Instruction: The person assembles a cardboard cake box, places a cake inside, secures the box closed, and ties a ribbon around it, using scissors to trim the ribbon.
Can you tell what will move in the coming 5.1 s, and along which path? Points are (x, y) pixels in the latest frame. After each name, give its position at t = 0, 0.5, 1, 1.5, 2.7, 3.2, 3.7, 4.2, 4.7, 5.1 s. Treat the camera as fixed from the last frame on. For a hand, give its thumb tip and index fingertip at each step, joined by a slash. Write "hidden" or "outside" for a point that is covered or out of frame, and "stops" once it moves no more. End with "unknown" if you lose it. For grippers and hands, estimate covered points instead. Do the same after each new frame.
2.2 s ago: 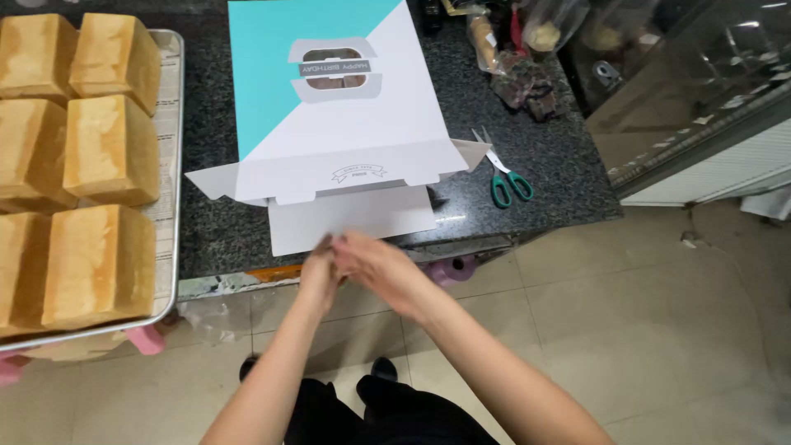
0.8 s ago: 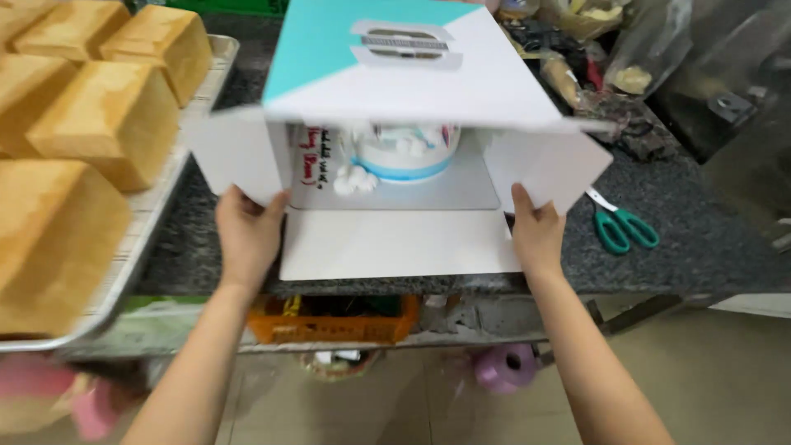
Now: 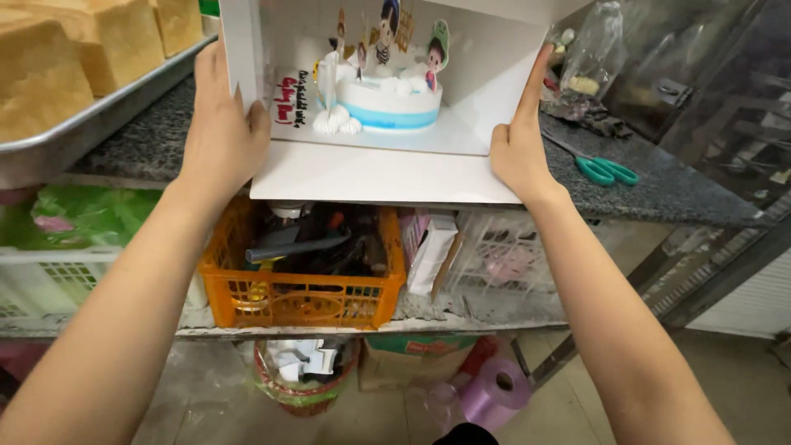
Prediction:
white and teal cardboard cake box: (383, 87) (380, 104) (395, 103) (392, 93) (389, 99) (393, 100) (394, 94) (399, 104) stops
left hand: (255, 108)/(245, 32) (243, 115)/(232, 50) (265, 135)/(250, 32) (145, 13)/outside (258, 5)/(254, 2) (260, 35)/(258, 17) (296, 39)/outside (308, 28)/outside (346, 62)/(330, 2) (362, 40)/(350, 5)
right hand: (507, 128)/(550, 51) (514, 149)/(565, 70) (519, 141)/(561, 77) (540, 73)/(561, 22) (546, 66)/(566, 72) (570, 62)/(553, 56) (522, 70)/(530, 35) (519, 71)/(535, 46) (436, 76)/(464, 27) (436, 63)/(456, 35)

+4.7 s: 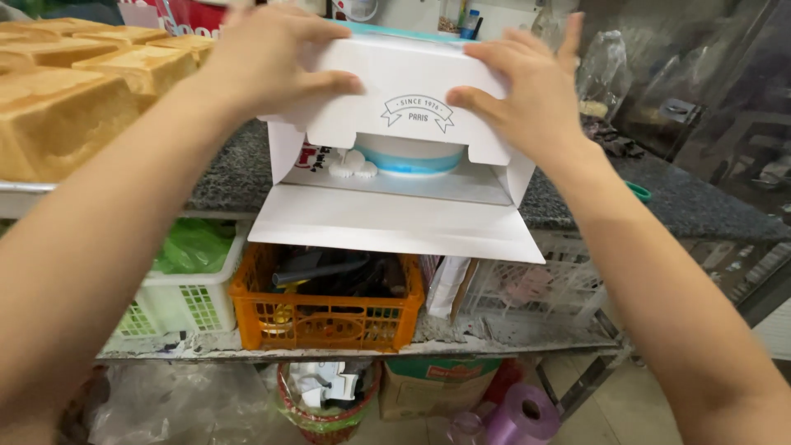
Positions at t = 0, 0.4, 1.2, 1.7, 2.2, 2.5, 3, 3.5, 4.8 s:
white and teal cardboard cake box: (405, 133) (409, 131) (409, 133) (404, 130) (400, 133) (401, 122) (407, 124) (405, 121) (429, 139)
left hand: (356, 90)/(340, 35) (372, 69)/(359, 38) (370, 60)/(359, 42) (210, 139)/(227, 115) (270, 208)/(261, 158) (282, 164)/(243, 117) (294, 148)/(265, 124) (296, 169)/(281, 145) (312, 186)/(261, 147)
right hand: (447, 99)/(472, 52) (446, 87)/(465, 60) (446, 82)/(466, 67) (578, 165)/(576, 129) (511, 222)/(517, 199) (506, 185)/(513, 174) (504, 170)/(518, 170) (510, 189)/(527, 168) (617, 180)/(620, 166)

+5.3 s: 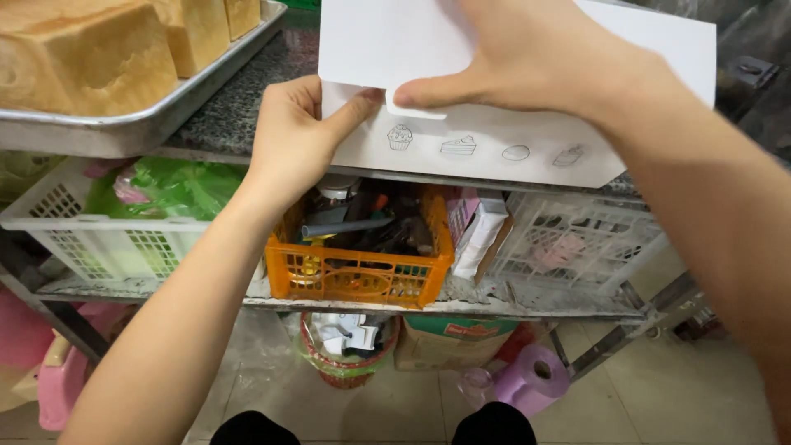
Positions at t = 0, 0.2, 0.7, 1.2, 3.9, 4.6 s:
white and teal cardboard cake box: (494, 87) (487, 91) (495, 96) (486, 92) (489, 80) (457, 67)
left hand: (374, 98)/(371, 103) (363, 95)/(363, 104) (356, 106)/(365, 103) (353, 115)/(360, 107) (336, 136)/(264, 24) (564, 129)/(606, 50)
right hand: (415, 93)/(443, 10) (404, 126)/(418, 21) (404, 107)/(419, 33) (393, 118)/(381, 23) (391, 66)/(416, 7) (608, 130)/(630, 102)

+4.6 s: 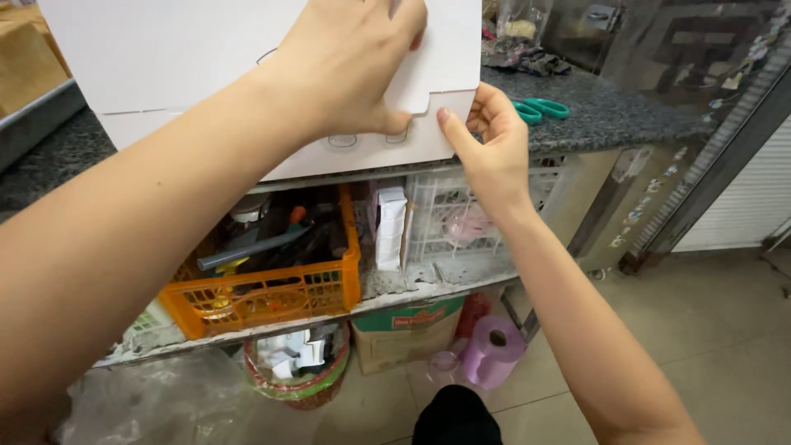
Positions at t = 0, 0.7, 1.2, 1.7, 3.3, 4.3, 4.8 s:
white and teal cardboard cake box: (284, 74) (296, 80) (298, 87) (286, 97) (336, 101) (318, 64) (323, 69)
black stapler: hidden hidden hidden hidden hidden (573, 120) (546, 127)
left hand: (397, 120)/(403, 36) (410, 116)/(415, 55) (429, 123)/(448, 44) unknown
right hand: (446, 112)/(462, 80) (453, 100)/(460, 75) (463, 100)/(471, 90) (470, 96)/(475, 80) (287, 251)/(288, 238) (560, 128)/(586, 124) (582, 150)/(537, 112)

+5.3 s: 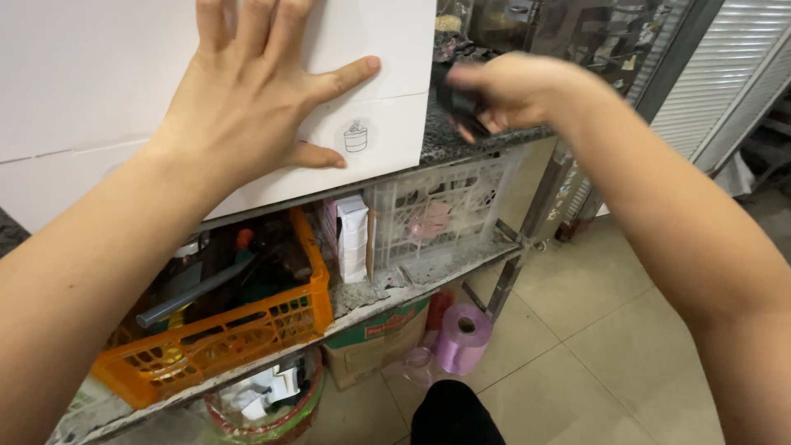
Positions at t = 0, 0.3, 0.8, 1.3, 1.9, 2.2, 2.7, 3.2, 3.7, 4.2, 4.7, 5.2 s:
white and teal cardboard cake box: (216, 93) (220, 93) (214, 98) (217, 103) (218, 102) (210, 105) (211, 103) (190, 108) (157, 105) (148, 99) (133, 99) (142, 102)
black stapler: (460, 101) (514, 85) (474, 108) (473, 110) (440, 113) (432, 109) (435, 102) (462, 138) outside outside outside outside
left hand: (336, 169)/(376, 63) (336, 174)/(375, 64) (335, 175)/(374, 68) (338, 172)/(372, 71) (338, 169)/(373, 72) (331, 170)/(366, 71) (330, 165)/(367, 71) (346, 137)/(346, 40) outside/(51, 273) outside outside outside
right hand: (455, 72)/(458, 97) (506, 71)/(491, 84) (471, 123)/(489, 95) (472, 112)/(483, 100) (439, 122)/(453, 98) (432, 119)/(461, 102) (433, 117)/(458, 96) (462, 164)/(467, 142) (36, 335)/(68, 299) (99, 228)/outside (86, 212)/outside (68, 184)/outside

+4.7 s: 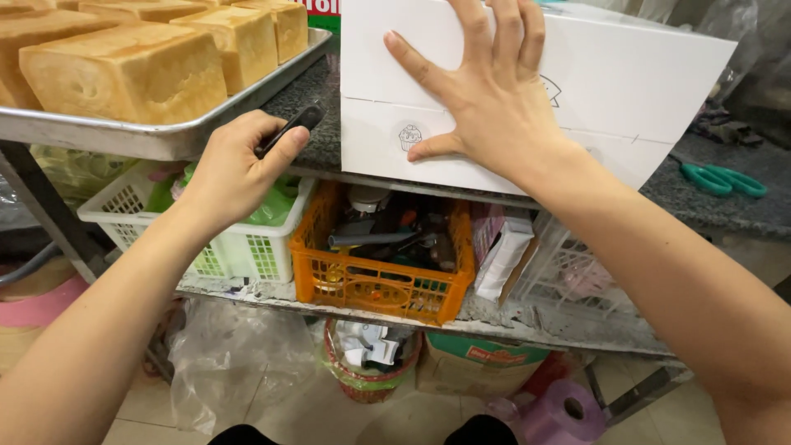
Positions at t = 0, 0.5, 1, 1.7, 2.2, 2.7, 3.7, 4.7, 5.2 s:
white and teal cardboard cake box: (513, 96) (511, 100) (517, 99) (518, 101) (529, 102) (535, 97) (540, 104) (546, 112) (521, 145)
black stapler: (287, 131) (298, 108) (298, 98) (309, 109) (337, 108) (351, 107) (365, 101) (311, 125) (404, 224)
left hand: (302, 135)/(285, 136) (310, 118)/(293, 110) (310, 111)/(292, 97) (322, 126)/(303, 101) (345, 125)/(318, 95) (361, 126)/(322, 93) (389, 130)/(337, 88) (342, 163)/(288, 133) (426, 251)/(376, 233)
right hand: (414, 162)/(394, 48) (413, 139)/(398, 56) (413, 132)/(400, 56) (417, 138)/(399, 60) (443, 138)/(423, 75) (437, 139)/(423, 70) (435, 136)/(420, 62) (445, 131)/(435, 61) (472, 225)/(467, 187)

